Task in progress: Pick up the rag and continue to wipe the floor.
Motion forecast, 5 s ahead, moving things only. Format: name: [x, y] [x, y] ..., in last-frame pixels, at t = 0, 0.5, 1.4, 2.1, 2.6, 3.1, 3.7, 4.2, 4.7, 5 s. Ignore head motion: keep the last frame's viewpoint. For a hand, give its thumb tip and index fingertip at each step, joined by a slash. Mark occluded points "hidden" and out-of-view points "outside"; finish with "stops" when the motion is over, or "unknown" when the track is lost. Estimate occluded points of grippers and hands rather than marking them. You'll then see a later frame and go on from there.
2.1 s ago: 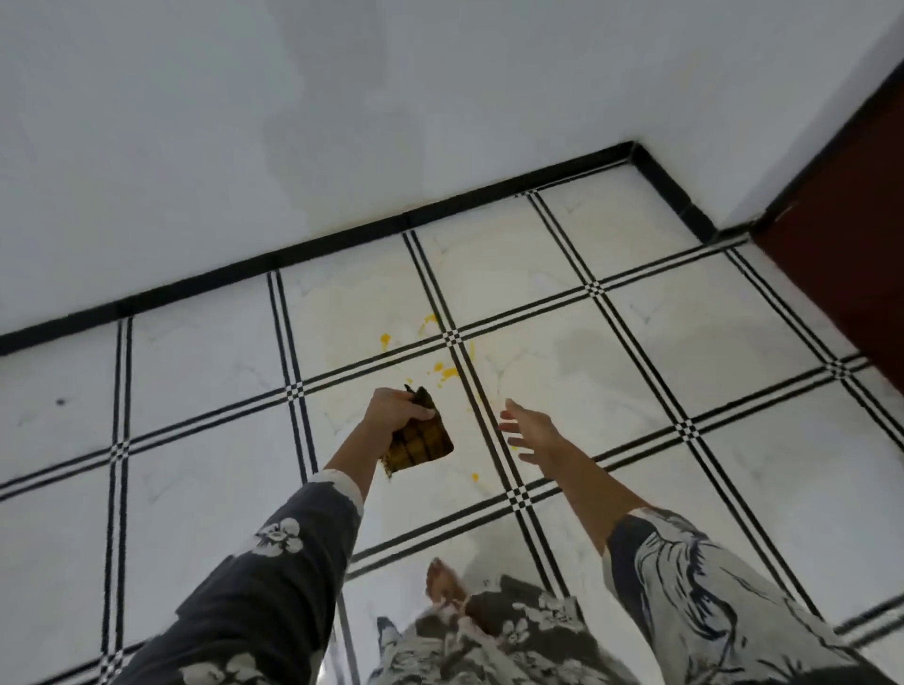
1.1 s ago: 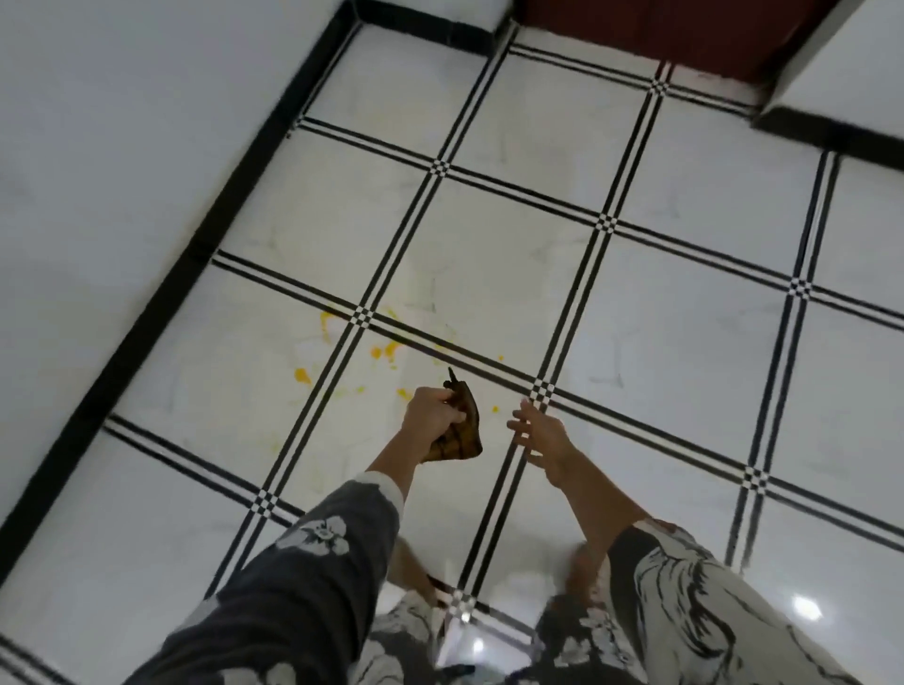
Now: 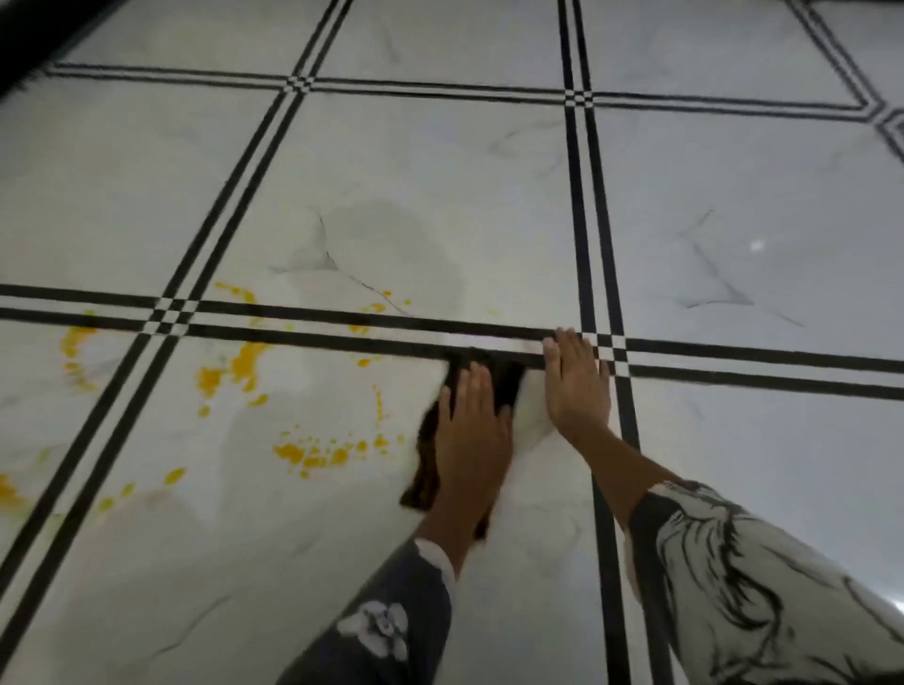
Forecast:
brown and black plaid rag: [463, 441] [459, 361] [387, 437] [216, 520] [212, 565] [152, 671] outside outside [168, 649] [286, 602]
left hand: [509, 413]/[487, 389] [506, 343]/[491, 310] [423, 398]/[397, 377] [239, 461]/[195, 447] [220, 504]/[175, 502] [167, 599]/[127, 582] outside [54, 663]/outside [176, 591]/[134, 577] [303, 553]/[264, 524]
right hand: [551, 343]/[562, 326] [516, 332]/[533, 310] [482, 351]/[498, 319] [369, 406]/[380, 365] [364, 411]/[378, 369] [205, 524]/[209, 475] [185, 557]/[183, 504] [189, 559]/[185, 506] [285, 517]/[279, 466] [390, 511]/[393, 462]

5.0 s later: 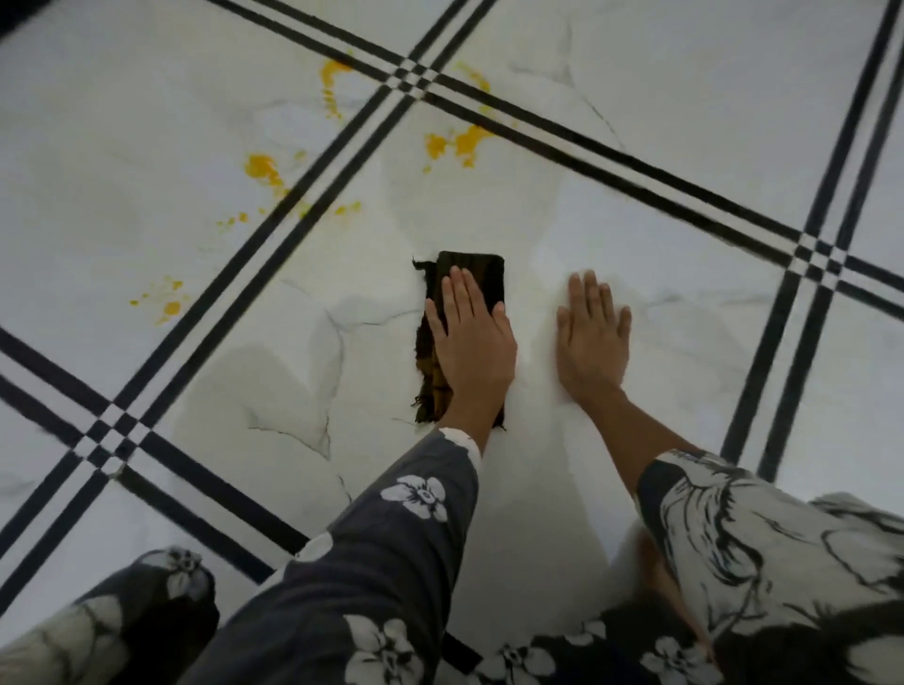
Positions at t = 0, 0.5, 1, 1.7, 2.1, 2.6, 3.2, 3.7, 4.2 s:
brown and black plaid rag: [462, 339] [464, 375] [371, 313] [168, 321] [185, 272] [234, 194] [333, 211] [322, 191] [314, 115]
left hand: [495, 305]/[460, 277] [496, 341]/[465, 312] [399, 277]/[364, 247] [168, 277]/[112, 273] [215, 229]/[187, 200] [252, 154]/[218, 130] [290, 127]/[284, 116] [198, 139]/[153, 123] [201, 139]/[155, 121]
right hand: [566, 309]/[580, 273] [581, 317]/[596, 282] [511, 287]/[524, 251] [336, 226]/[347, 192] [331, 226]/[345, 188] [325, 222]/[340, 183] [354, 180]/[389, 149] [268, 149]/[269, 139] [268, 67]/[279, 46]

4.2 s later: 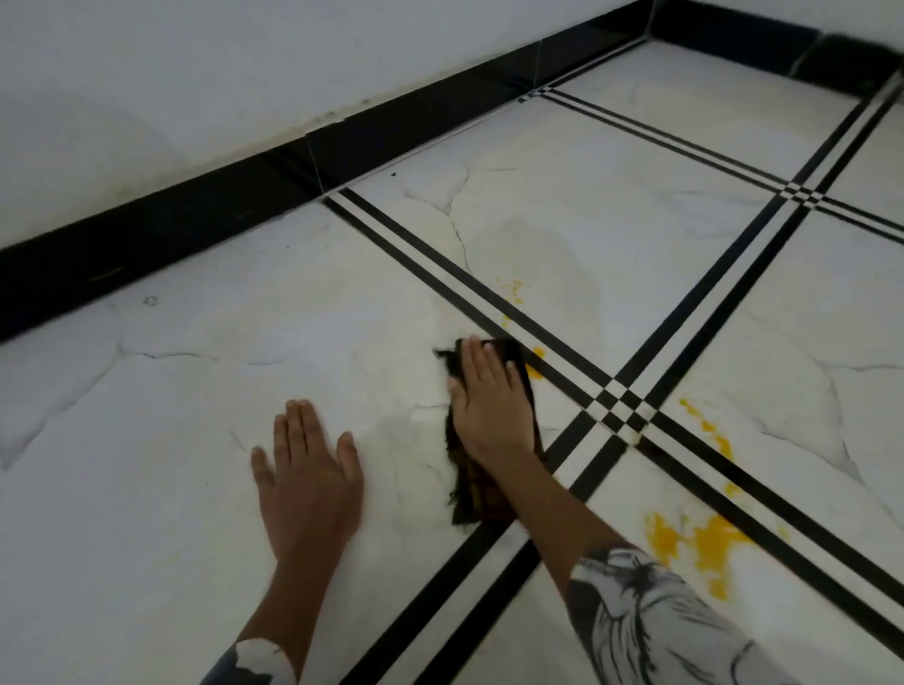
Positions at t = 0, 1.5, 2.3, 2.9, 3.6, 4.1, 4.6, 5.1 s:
brown and black plaid rag: [490, 431] [516, 317] [504, 309] [585, 396] [680, 405] [693, 464] [726, 555] [659, 500]
left hand: [343, 436]/[298, 402] [426, 360]/[398, 323] [425, 357]/[398, 320] [422, 356]/[393, 322] [523, 393]/[490, 350] [578, 454]/[541, 400] [723, 487]/[679, 425] [709, 477]/[664, 426]
right hand: [455, 374]/[467, 337] [491, 286]/[506, 259] [481, 277]/[491, 253] [557, 355]/[569, 322] [657, 359]/[669, 330] [663, 419]/[669, 377] [819, 516]/[831, 470] outside

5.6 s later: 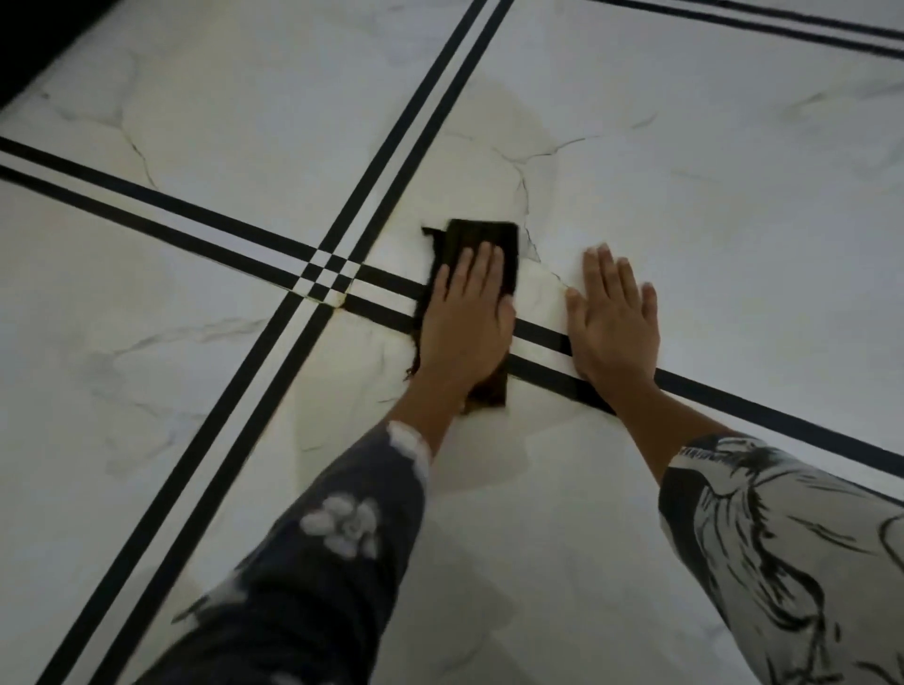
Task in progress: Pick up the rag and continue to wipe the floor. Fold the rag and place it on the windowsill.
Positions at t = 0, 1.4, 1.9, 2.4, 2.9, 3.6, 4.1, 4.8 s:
brown and black plaid rag: [468, 315] [487, 369] [323, 489] [388, 365] outside hidden hidden hidden
left hand: [508, 295]/[488, 249] [525, 359]/[509, 309] [358, 467]/[344, 406] [436, 356]/[413, 307] [420, 601]/[511, 651] unknown
right hand: [575, 290]/[594, 248] [578, 287]/[595, 246] [435, 359]/[458, 313] [459, 350]/[480, 319] [889, 531]/[707, 535] unknown

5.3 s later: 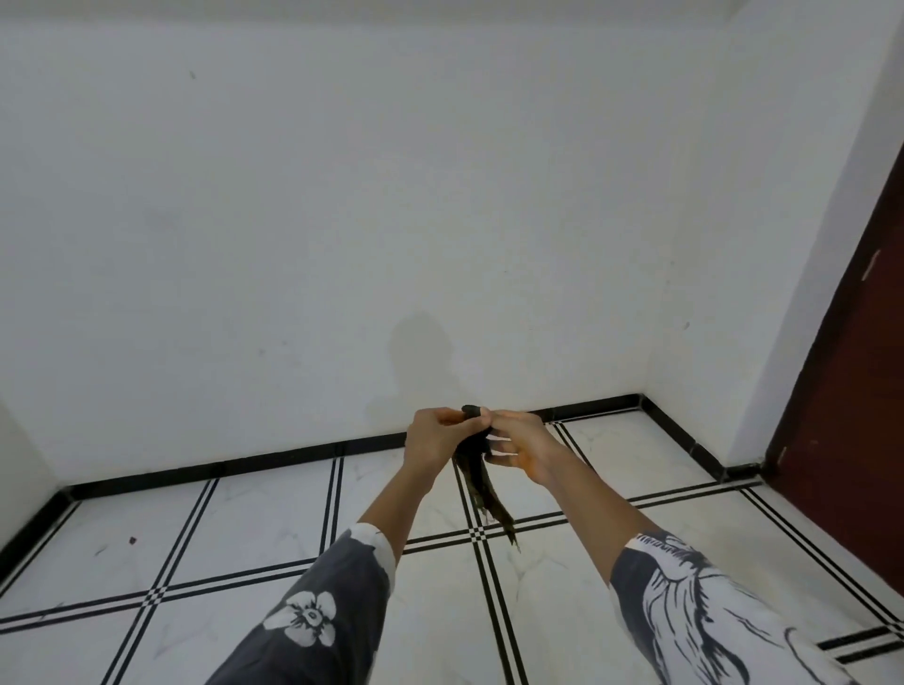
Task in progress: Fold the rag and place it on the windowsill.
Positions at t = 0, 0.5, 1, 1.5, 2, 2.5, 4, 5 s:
brown and black plaid rag: [477, 463] [408, 509] [444, 488] [451, 555] [458, 552] [511, 452] [459, 508] [476, 473]
left hand: [486, 417]/[480, 418] [431, 428]/[422, 431] [411, 422]/[408, 409] [433, 515]/[439, 461] [478, 448]/[483, 450] [470, 383]/[495, 394] [466, 401]/[456, 412] [440, 418]/[431, 409]
right hand: [479, 412]/[475, 419] [466, 426]/[469, 445] [459, 410]/[457, 418] [427, 439]/[422, 449] [519, 409]/[524, 430] [544, 452]/[508, 508] [476, 454]/[454, 495] [528, 436]/[527, 422]

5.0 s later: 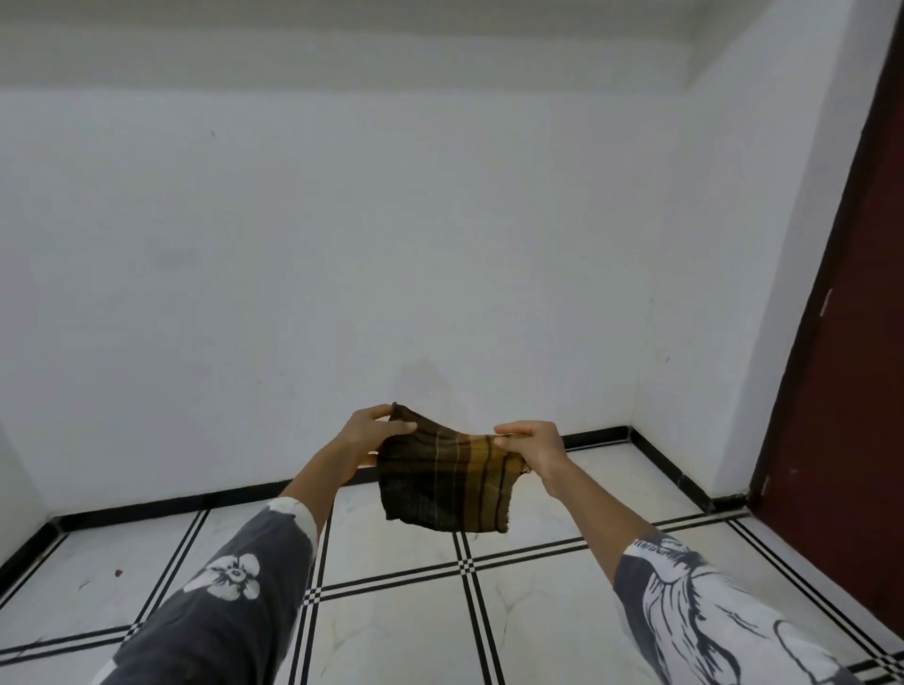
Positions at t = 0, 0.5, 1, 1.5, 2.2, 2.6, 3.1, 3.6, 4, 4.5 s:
brown and black plaid rag: [448, 475] [461, 477] [471, 483] [481, 479] [468, 558] [470, 535] [461, 520] [465, 505] [478, 548] [469, 588]
left hand: [417, 426]/[411, 419] [408, 417]/[402, 414] [423, 407]/[404, 394] [422, 445]/[419, 439] [445, 534]/[446, 525] [421, 503]/[411, 486] [404, 504]/[408, 477] [397, 500]/[404, 495] [464, 559]/[461, 547] [484, 561]/[486, 559]
right hand: [494, 443]/[494, 431] [512, 444]/[516, 433] [514, 449]/[526, 428] [530, 449]/[536, 442] [515, 551]/[508, 546] [520, 501]/[533, 474] [497, 511]/[496, 496] [500, 458]/[495, 462] [457, 509]/[453, 508] [512, 505]/[519, 506]

